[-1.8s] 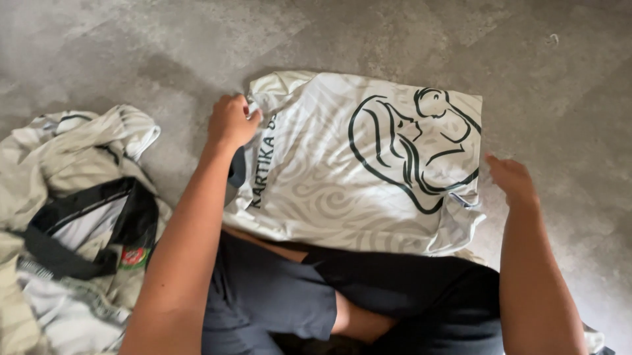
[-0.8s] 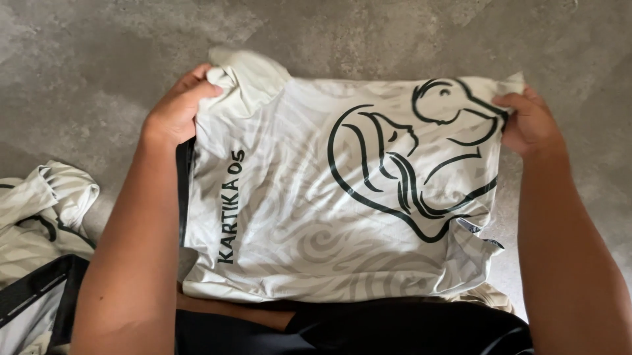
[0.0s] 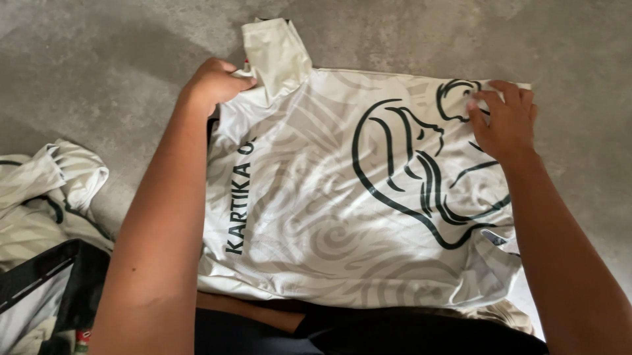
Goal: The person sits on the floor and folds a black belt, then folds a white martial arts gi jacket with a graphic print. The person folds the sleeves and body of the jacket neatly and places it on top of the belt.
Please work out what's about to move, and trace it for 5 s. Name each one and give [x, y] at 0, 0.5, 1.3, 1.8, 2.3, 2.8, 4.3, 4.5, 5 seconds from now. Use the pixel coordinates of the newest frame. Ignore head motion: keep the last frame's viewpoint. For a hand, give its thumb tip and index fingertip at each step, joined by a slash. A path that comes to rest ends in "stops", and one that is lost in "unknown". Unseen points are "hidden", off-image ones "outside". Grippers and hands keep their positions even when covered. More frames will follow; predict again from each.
white jersey with black collar and graphic print: [357, 185] [350, 187] [340, 179] [337, 178] [335, 178] [336, 159] [334, 165] stops
left hand: [258, 82]/[246, 83] [243, 69]/[239, 74] [204, 64]/[201, 69] [274, 81]/[259, 64] [274, 101]/[252, 58] [263, 137]/[252, 82] [200, 260]/[172, 234] [207, 243]/[185, 227] [187, 223]/[166, 210]
right hand: [472, 105]/[475, 98] [281, 40]/[304, 51] [301, 37]/[306, 42] [304, 22]/[309, 25] [360, 101]/[369, 80] [435, 136]/[453, 106] [473, 234]/[494, 215] [481, 251]/[500, 242] [468, 267]/[480, 258]

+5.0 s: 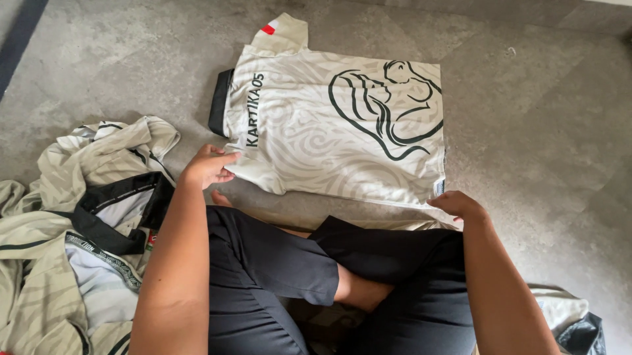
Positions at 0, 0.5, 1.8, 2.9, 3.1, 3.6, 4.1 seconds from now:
left hand: [238, 154]/[222, 151] [237, 162]/[233, 156] [238, 186]/[232, 161] [245, 160]/[245, 157] [238, 161]/[239, 161] [240, 167]/[241, 170] [229, 110]/[223, 108]
right hand: [429, 203]/[439, 203] [428, 206]/[445, 209] [440, 191]/[435, 195] [436, 184]/[442, 176] [431, 170]/[426, 170] [430, 187]/[432, 192] [447, 151]/[445, 158]

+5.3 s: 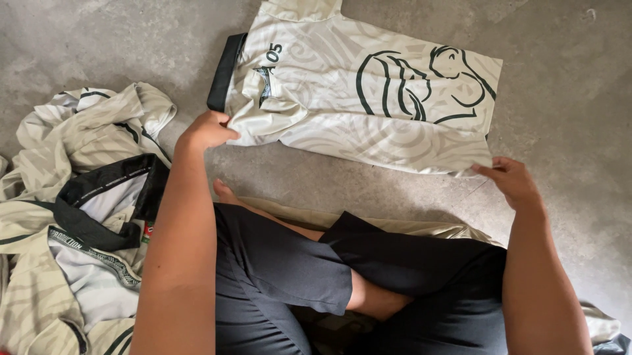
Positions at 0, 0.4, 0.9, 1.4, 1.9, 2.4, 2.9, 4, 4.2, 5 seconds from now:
white jersey with black collar and graphic print: [357, 95] [357, 96] [358, 109] [359, 111] [358, 109] [359, 111] [358, 108] [354, 106] [352, 104] [358, 107]
left hand: [238, 138]/[226, 135] [232, 112]/[230, 110] [247, 126]/[229, 127] [260, 120]/[263, 114] [255, 118]/[256, 116] [251, 87]/[243, 76] [254, 103]/[252, 109] [250, 85]/[249, 79] [243, 75]/[238, 63] [246, 129]/[230, 131]
right hand: [474, 168]/[482, 170] [486, 159]/[495, 153] [477, 165]/[488, 169] [474, 163]/[480, 145] [469, 158]/[475, 150] [485, 152]/[496, 147] [482, 155]/[488, 146] [289, 119]/[291, 117] [306, 111]/[304, 104] [455, 158]/[462, 146]

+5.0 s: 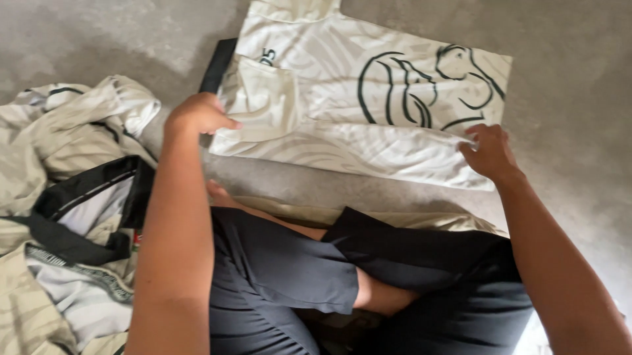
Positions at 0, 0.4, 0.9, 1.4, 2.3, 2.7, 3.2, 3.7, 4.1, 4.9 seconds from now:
white jersey with black collar and graphic print: [359, 97] [361, 100] [361, 103] [360, 102] [361, 111] [360, 110] [355, 107] [358, 110] stops
left hand: [239, 126]/[221, 128] [230, 144]/[212, 132] [230, 147]/[213, 129] [221, 143]/[215, 126] [228, 158]/[218, 133] [234, 143]/[217, 127] [223, 139]/[215, 133] [227, 156]/[215, 139] [221, 155]/[212, 149] [225, 140]/[208, 130]
right hand: [460, 147]/[467, 134] [493, 172]/[494, 175] [485, 178]/[488, 178] [496, 182]/[499, 159] [485, 200]/[493, 174] [485, 181]/[488, 176] [473, 169]/[479, 163] [488, 172]/[493, 162] [478, 201]/[491, 202] [481, 202]/[493, 205]

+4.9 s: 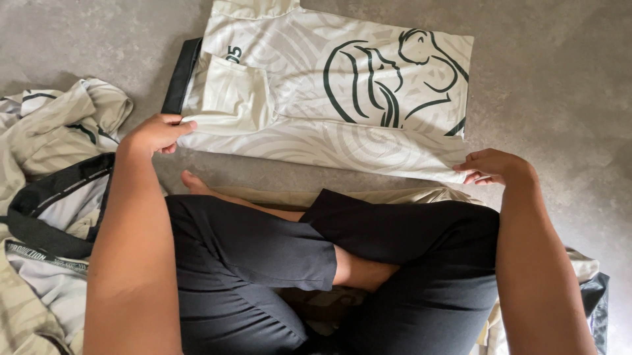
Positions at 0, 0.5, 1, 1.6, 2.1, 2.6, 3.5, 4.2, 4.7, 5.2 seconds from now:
white jersey with black collar and graphic print: [325, 89] [324, 90] [324, 91] [323, 91] [325, 88] [324, 90] [321, 64] stops
left hand: [196, 124]/[181, 118] [190, 152]/[190, 140] [197, 147]/[188, 148] [205, 147]/[185, 134] [267, 122]/[260, 114] [316, 163]/[323, 138] [307, 118]/[290, 77] [310, 94]/[296, 58] [317, 121]/[310, 93] [319, 120]/[311, 93]
right hand: [454, 169]/[466, 171] [457, 171]/[464, 172] [455, 172]/[470, 171] [460, 177]/[470, 173] [441, 139]/[450, 137] [426, 135]/[442, 140] [387, 104]/[405, 76] [376, 84]/[399, 65] [361, 150]/[356, 117] [437, 150]/[446, 120]

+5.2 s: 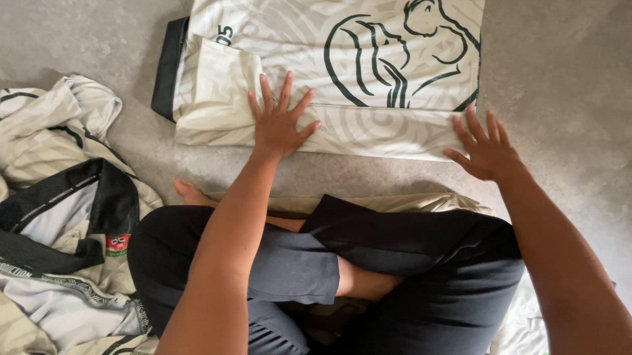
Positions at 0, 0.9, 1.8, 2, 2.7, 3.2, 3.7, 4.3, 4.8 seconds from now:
white jersey with black collar and graphic print: [326, 67] [329, 74] [325, 83] [326, 84] [326, 84] [328, 79] stops
left hand: [320, 123]/[312, 94] [239, 112]/[224, 102] [180, 141]/[178, 137] [177, 135]/[175, 135] [186, 138]/[175, 124] [195, 134]/[185, 143] [189, 135]/[181, 137] [300, 153]/[302, 121] [326, 146]/[328, 113]
right hand: [444, 154]/[454, 121] [475, 153]/[479, 151] [478, 153]/[476, 155] [482, 151]/[481, 153] [479, 161]/[474, 161] [469, 137]/[475, 124] [465, 133]/[467, 130] [387, 151]/[383, 128] [365, 175]/[347, 148]

